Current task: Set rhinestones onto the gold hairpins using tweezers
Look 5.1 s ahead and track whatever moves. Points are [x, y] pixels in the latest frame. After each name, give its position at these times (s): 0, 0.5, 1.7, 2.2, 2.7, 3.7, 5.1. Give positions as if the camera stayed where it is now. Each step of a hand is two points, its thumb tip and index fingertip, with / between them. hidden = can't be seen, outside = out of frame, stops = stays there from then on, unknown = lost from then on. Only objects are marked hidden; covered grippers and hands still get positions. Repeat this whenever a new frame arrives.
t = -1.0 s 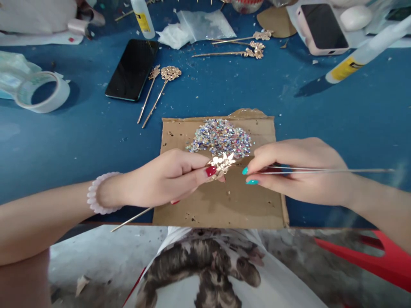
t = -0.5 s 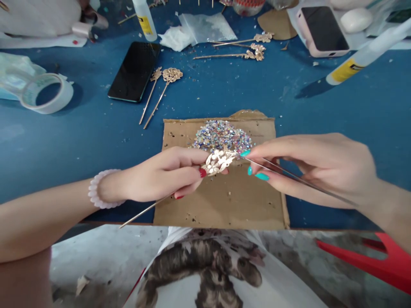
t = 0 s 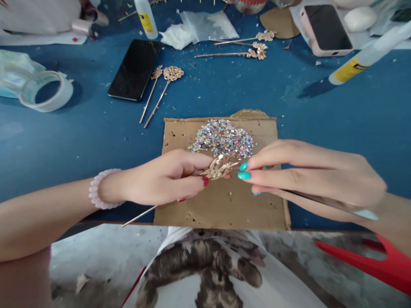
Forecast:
gold hairpin with leafy ornament: [213, 170] [215, 172] [215, 174] [216, 172] [216, 173] [214, 148] [212, 141]
metal tweezers: [305, 194] [303, 201] [293, 214] [302, 213] [306, 212] [278, 197] [253, 208]
left hand: [203, 184]/[214, 191] [210, 180]/[228, 190] [206, 182]/[193, 190] [208, 182]/[211, 195] [211, 184]/[225, 193] [210, 160]/[218, 175] [208, 162]/[212, 173]
right hand: [258, 182]/[247, 182] [269, 184]/[250, 185] [268, 189]/[244, 184] [264, 188]/[250, 189] [255, 189]/[250, 185] [252, 213]/[250, 210] [232, 210]/[241, 204]

